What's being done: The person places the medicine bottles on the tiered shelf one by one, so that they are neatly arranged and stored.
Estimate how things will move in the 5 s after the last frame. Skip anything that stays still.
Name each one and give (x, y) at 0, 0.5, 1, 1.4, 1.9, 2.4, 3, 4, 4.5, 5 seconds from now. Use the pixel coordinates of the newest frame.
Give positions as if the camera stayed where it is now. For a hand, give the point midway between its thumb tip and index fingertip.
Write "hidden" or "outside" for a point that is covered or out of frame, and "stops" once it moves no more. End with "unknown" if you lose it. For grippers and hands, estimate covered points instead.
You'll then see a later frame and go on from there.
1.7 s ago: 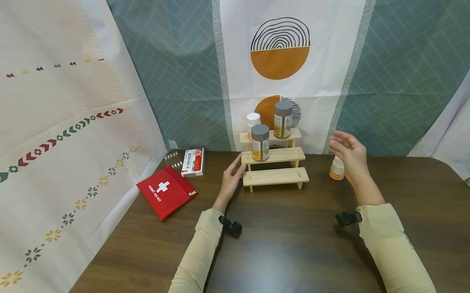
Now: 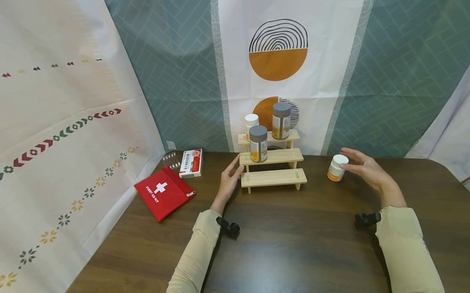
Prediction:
small white medicine bottle with orange label: (337, 168) (337, 168) (337, 168) (337, 168) (337, 168) (336, 167) (336, 165) (328, 151) (316, 144) (295, 143)
right hand: (339, 156) (337, 160) (335, 161) (336, 161) (335, 162) (333, 161) (334, 158) (328, 142) (317, 134) (298, 134)

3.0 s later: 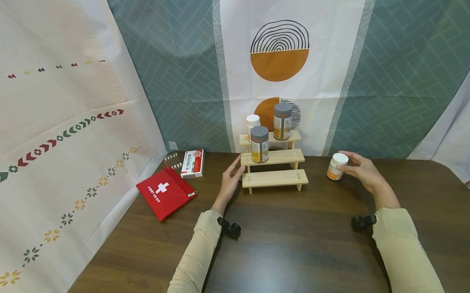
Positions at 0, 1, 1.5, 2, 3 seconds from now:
small white medicine bottle with orange label: (337, 166) (330, 152) (317, 144) (297, 143) (288, 147)
right hand: (335, 158) (329, 142) (318, 135) (299, 134) (289, 137)

